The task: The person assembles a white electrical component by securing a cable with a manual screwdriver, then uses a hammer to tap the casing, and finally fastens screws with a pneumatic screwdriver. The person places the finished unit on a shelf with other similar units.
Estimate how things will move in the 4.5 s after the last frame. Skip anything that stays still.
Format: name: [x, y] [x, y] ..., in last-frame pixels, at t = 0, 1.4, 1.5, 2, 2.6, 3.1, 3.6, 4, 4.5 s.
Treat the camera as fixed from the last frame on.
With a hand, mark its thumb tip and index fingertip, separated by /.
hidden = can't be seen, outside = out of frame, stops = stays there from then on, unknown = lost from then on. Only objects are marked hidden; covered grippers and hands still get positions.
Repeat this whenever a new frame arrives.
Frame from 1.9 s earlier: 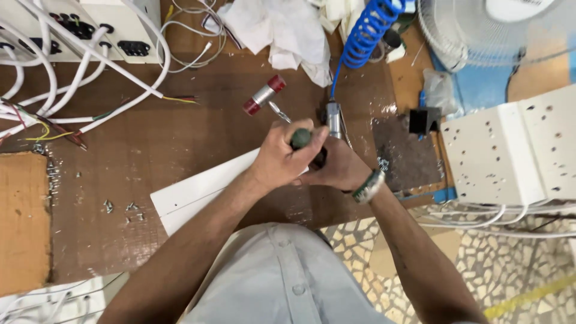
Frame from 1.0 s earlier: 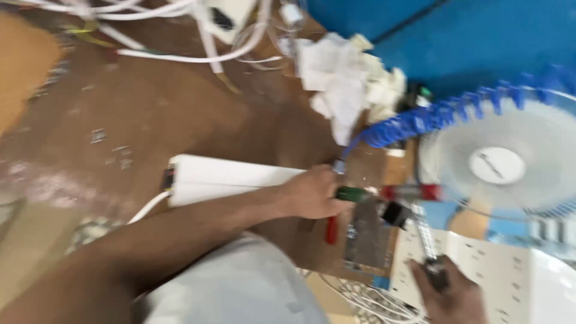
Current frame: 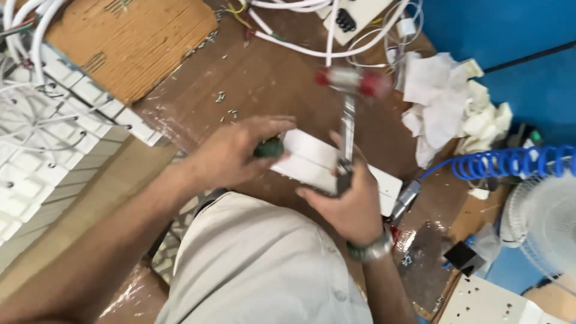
green-handled screwdriver: [268, 148] [260, 150] [257, 153] [274, 66] [251, 115] [233, 162] [235, 167] [230, 161] [239, 154]
red-headed hammer: [347, 131] [286, 125] [312, 132] [368, 176] [359, 177] stops
long white casing with cable: [322, 168] [337, 177] [326, 177] [315, 174] [315, 176] [310, 180] [308, 179] [303, 173] [318, 176]
left hand: [277, 159]/[291, 121] [281, 191]/[286, 132] [279, 195]/[280, 134] [272, 83]/[277, 62] [267, 123]/[259, 115] [255, 158]/[246, 164] [253, 161]/[248, 169] [251, 158]/[242, 160] [255, 154]/[254, 153]
right hand: [302, 196]/[335, 140] [280, 185]/[303, 141] [301, 185]/[323, 145] [364, 209]/[379, 198] [348, 218]/[387, 178] [342, 214]/[385, 189] [337, 212]/[380, 188] [331, 210]/[373, 186] [338, 213]/[374, 189]

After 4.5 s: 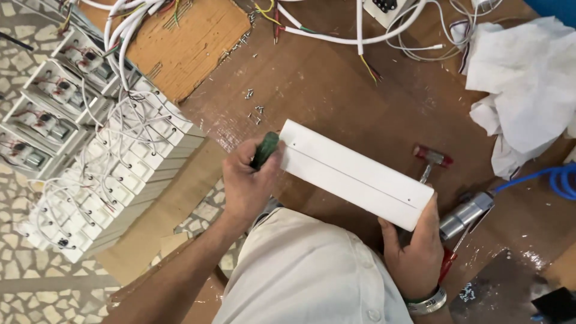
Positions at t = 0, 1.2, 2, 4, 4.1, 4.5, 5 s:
green-handled screwdriver: [263, 152] [183, 102] [271, 124] [235, 158] [223, 162] [228, 147] [156, 78]
red-headed hammer: [426, 175] [426, 175] [426, 175] hidden [462, 213] [456, 157] [429, 140]
long white casing with cable: [355, 176] [338, 173] [361, 180] [298, 185] [298, 185] [298, 185] [319, 172]
left hand: [279, 152]/[280, 150] [269, 129]/[267, 148] [326, 162]/[314, 158] [304, 165]/[291, 171] [300, 167]/[283, 173] [300, 160]/[287, 169] [303, 91]/[289, 122]
right hand: [382, 219]/[430, 193] [283, 176]/[308, 134] [291, 165]/[303, 148] unknown

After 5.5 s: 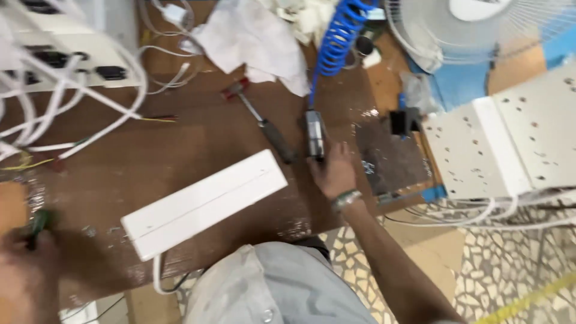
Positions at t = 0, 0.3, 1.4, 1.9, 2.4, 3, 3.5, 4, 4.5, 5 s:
green-handled screwdriver: [36, 229] [34, 232] [24, 254] stops
silver pneumatic screwdriver: [315, 135] [314, 144] [366, 136] [383, 168] [393, 170] [367, 170] [337, 156] [358, 120] [351, 134] [341, 166]
small silver screw: hidden hidden hidden hidden [281, 205] [282, 213] [273, 192] [282, 190] [278, 189] [270, 189]
left hand: [38, 236]/[28, 233] [60, 216]/[46, 219] [119, 246]/[112, 255] [202, 244]/[197, 240] [271, 219]/[274, 207] [279, 222]/[278, 220] [275, 198]/[254, 166] [276, 198]/[262, 166] [275, 198]/[258, 167] [273, 194]/[258, 163]
right hand: [311, 161]/[333, 144] [321, 164]/[323, 161] [356, 147]/[331, 140] [385, 169]/[347, 146] [406, 165]/[365, 127] [359, 176]/[323, 142] [308, 167]/[298, 139] [361, 107]/[332, 91] [360, 118]/[326, 97] [312, 168]/[306, 140]

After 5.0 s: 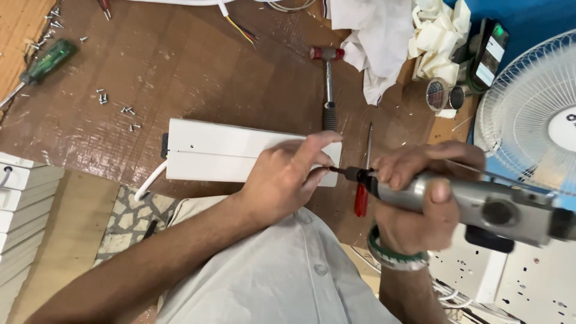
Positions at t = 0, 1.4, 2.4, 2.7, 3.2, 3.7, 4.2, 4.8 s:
long white casing with cable: [249, 153] [247, 152] [248, 148] [259, 147] stops
silver pneumatic screwdriver: [464, 202] [428, 177] [422, 166] [451, 152] [374, 138] [361, 139] [375, 146] [432, 236]
left hand: [320, 172]/[337, 135] [323, 174]/[322, 140] [319, 181]/[323, 136] [330, 188]/[330, 143] [98, 73]/[92, 63] [78, 53]/[74, 57] [93, 57]/[85, 29] [231, 205]/[237, 186]
right hand: [433, 185]/[443, 153] [386, 163]/[382, 146] [378, 151]/[369, 144] [448, 144]/[421, 142] [351, 132]/[342, 128] [335, 135]/[330, 127] [354, 134]/[343, 125] [443, 227]/[406, 158]

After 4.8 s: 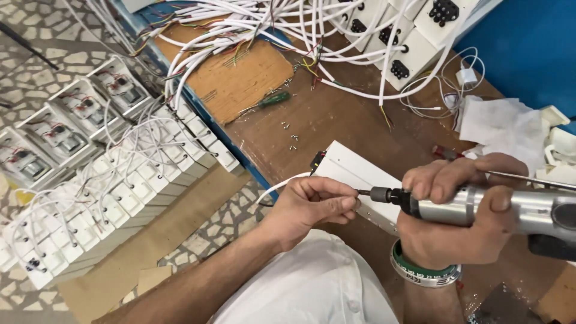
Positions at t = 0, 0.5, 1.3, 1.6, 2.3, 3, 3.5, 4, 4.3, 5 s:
long white casing with cable: [362, 178] [362, 178] [362, 178] [362, 178] [361, 188] [359, 191] [360, 192] [362, 192] stops
silver pneumatic screwdriver: [500, 209] [474, 186] [440, 175] [448, 154] [420, 146] [407, 144] [406, 157] [404, 167] [404, 162] [410, 166]
small silver screw: [356, 193] [344, 188] [343, 177] [345, 181] [345, 170] [330, 146] [326, 155] [322, 161] [322, 164] [325, 172]
left hand: [344, 202]/[349, 194] [332, 191]/[341, 189] [333, 179]/[341, 179] [342, 189]/[346, 178] [347, 177]/[353, 146] [350, 207]/[349, 158] [352, 208]/[348, 159] [352, 203]/[346, 158] [351, 206]/[346, 158] [352, 211]/[348, 161]
right hand: [506, 194]/[489, 165] [476, 176]/[458, 147] [434, 195]/[451, 139] [470, 152]/[451, 121] [396, 144]/[399, 125] [379, 140]/[388, 120] [365, 149]/[370, 145] [372, 159]/[373, 148] [369, 153]/[374, 147] [377, 154]/[379, 151]

